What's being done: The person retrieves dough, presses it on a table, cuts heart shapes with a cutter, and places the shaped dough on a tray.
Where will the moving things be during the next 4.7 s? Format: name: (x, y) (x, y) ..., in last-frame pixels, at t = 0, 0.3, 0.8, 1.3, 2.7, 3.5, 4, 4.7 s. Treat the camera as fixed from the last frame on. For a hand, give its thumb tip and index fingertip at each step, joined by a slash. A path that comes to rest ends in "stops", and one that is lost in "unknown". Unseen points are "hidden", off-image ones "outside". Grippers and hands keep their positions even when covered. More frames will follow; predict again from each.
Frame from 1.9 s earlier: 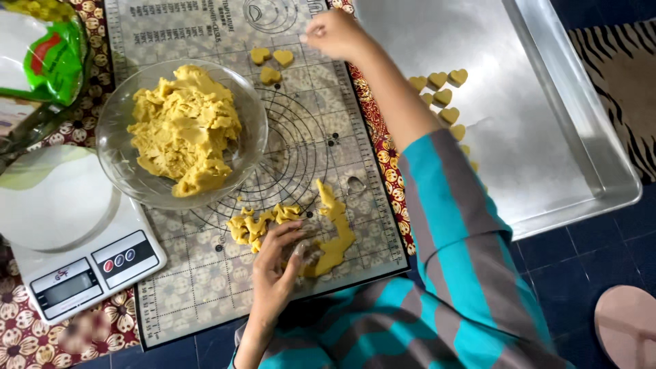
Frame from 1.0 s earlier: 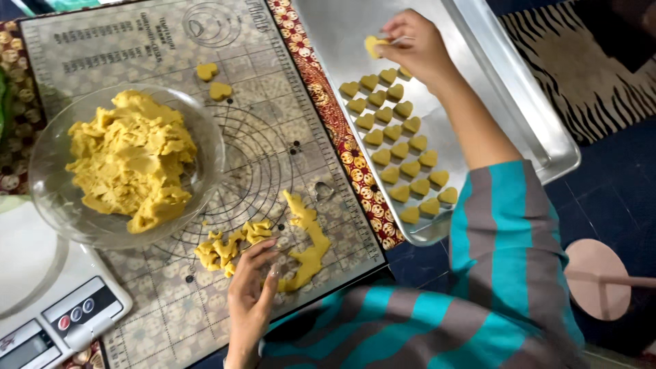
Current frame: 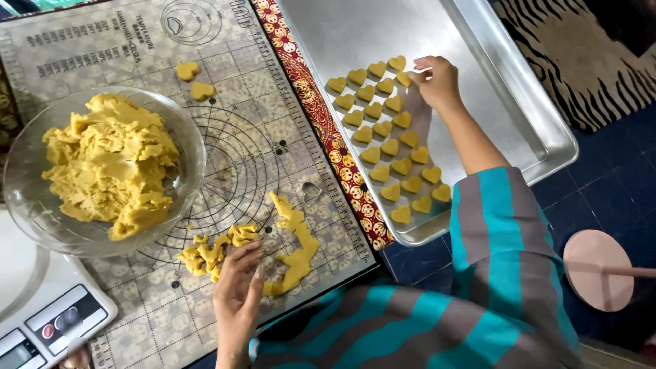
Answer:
heart-shaped dough piece: (202, 91) (202, 91) (204, 90) (282, 83) (415, 94) (417, 99) stops
heart-shaped dough piece: (187, 71) (187, 71) (187, 71) (187, 71) (187, 71) (187, 71) (185, 75) (247, 73)
left hand: (260, 269)/(264, 254) (259, 273)/(264, 257) (256, 279)/(265, 263) (260, 280)/(267, 265) (264, 278)/(268, 260) (259, 275)/(266, 260) (249, 278)/(257, 266) (250, 274)/(258, 265)
right hand: (407, 73)/(411, 67) (348, 39)/(342, 27) (213, 99)/(204, 86) (286, 86)/(285, 81) (401, 84)/(414, 76) (391, 61)/(397, 39) (186, 75)/(175, 57) (248, 78)/(255, 81)

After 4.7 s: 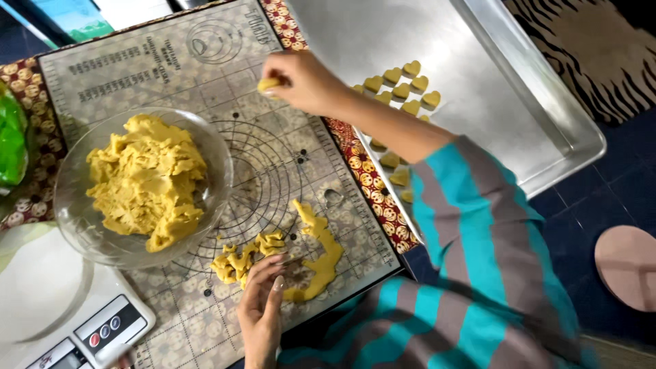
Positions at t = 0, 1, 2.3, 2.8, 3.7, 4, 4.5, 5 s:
heart-shaped dough piece: (269, 85) (444, 115) stops
yellow dough scraps: (273, 246) (273, 246) (313, 259) (300, 280) (300, 280) (300, 280) (313, 283) hidden
lump of yellow dough: hidden hidden hidden hidden (166, 233) (194, 235) (303, 255) (295, 246)
left hand: (279, 279)/(286, 269) (282, 277)/(287, 268) (309, 248)/(289, 218) (276, 304)/(256, 251) (202, 323)/(208, 282) (195, 330)/(203, 290) (262, 286)/(257, 245) (244, 282)/(238, 248)
right hand: (270, 90)/(277, 92) (444, 109)/(455, 97) (316, 308)/(298, 219) (310, 262)/(273, 215) (183, 232)/(157, 223) (208, 233)/(180, 227) (308, 284)/(279, 235) (294, 279)/(280, 249)

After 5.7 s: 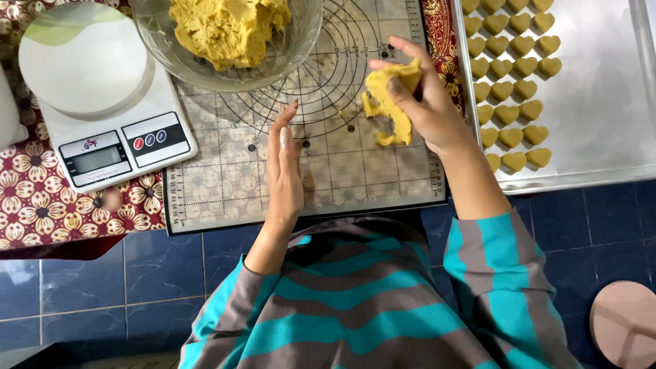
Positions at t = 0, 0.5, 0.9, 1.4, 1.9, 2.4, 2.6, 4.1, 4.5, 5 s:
lump of yellow dough: (393, 97) (354, 103) (391, 73) (371, 140) (390, 102) (354, 114) (341, 114) (366, 144) (371, 144) (356, 134)
left hand: (284, 136)/(299, 114) (293, 137)/(301, 112) (298, 138)/(304, 115) (304, 143)/(301, 116) stops
right hand: (394, 80)/(393, 43) (348, 111)/(336, 88) (376, 61)/(379, 46) (369, 155)/(352, 136) (400, 82)/(387, 46) (350, 119)/(343, 73) (323, 129)/(321, 91) (348, 158)/(346, 117) (351, 148)/(361, 132) (352, 174)/(331, 97)

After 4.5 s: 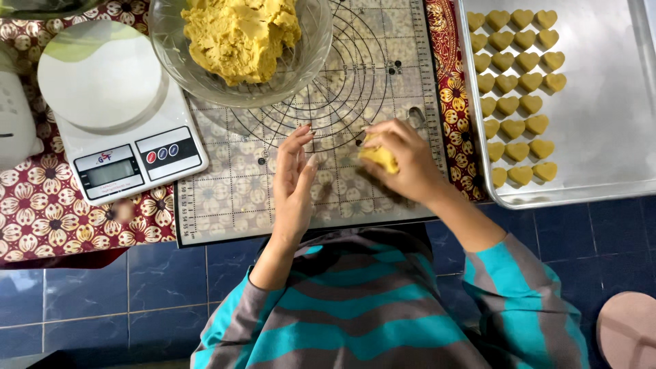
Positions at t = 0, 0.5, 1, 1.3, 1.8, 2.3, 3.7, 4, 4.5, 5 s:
lump of yellow dough: (379, 158) (365, 148) (351, 153) (358, 146) (355, 160) (358, 151) stops
left hand: (315, 160)/(312, 136) (311, 158)/(308, 136) (306, 162)/(308, 142) (304, 159)/(306, 139) (308, 163)/(309, 144) (299, 161)/(302, 141) (302, 163)/(306, 143) (301, 162)/(306, 143) (300, 164)/(303, 144) (297, 165)/(300, 144)
right hand: (360, 161)/(369, 145) (360, 187)/(341, 113) (320, 147)/(337, 95) (355, 91)/(354, 61) (313, 102)/(333, 55) (302, 113)/(327, 75) (346, 87)/(354, 46) (321, 70)/(338, 28) (305, 85)/(327, 35) (298, 101)/(326, 50)

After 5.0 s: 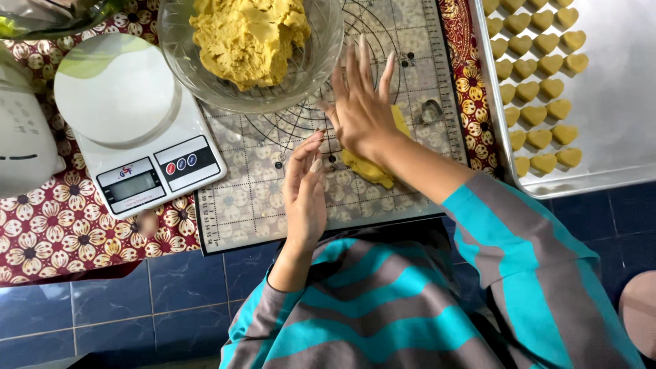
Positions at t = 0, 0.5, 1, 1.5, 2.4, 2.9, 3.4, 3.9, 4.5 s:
lump of yellow dough: (376, 150) (379, 150) (387, 140) (390, 142) (372, 148) (376, 150) (373, 152) (376, 154) (375, 147)
right hand: (312, 104)/(338, 49) (323, 114)/(341, 71) (317, 115)/(331, 69) (340, 122)/(342, 87) (351, 120)/(363, 72) (344, 121)/(341, 85) (328, 106)/(345, 59) (321, 94)/(345, 47) (349, 66)/(369, 28)

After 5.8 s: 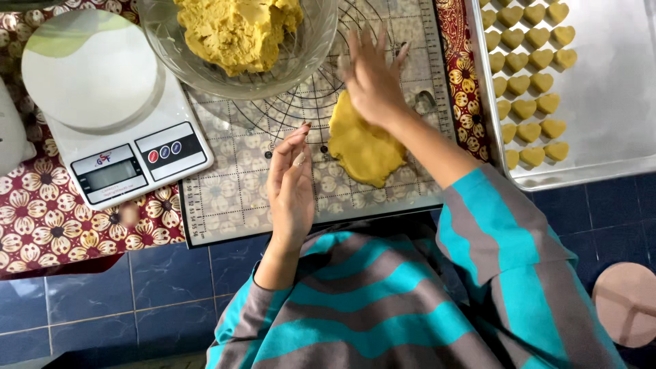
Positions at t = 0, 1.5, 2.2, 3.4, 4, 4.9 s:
right hand: (335, 63)/(355, 19) (323, 93)/(342, 46) (324, 111)/(341, 65) (377, 71)/(376, 33) (347, 49)/(366, 6) (325, 60)/(346, 21)

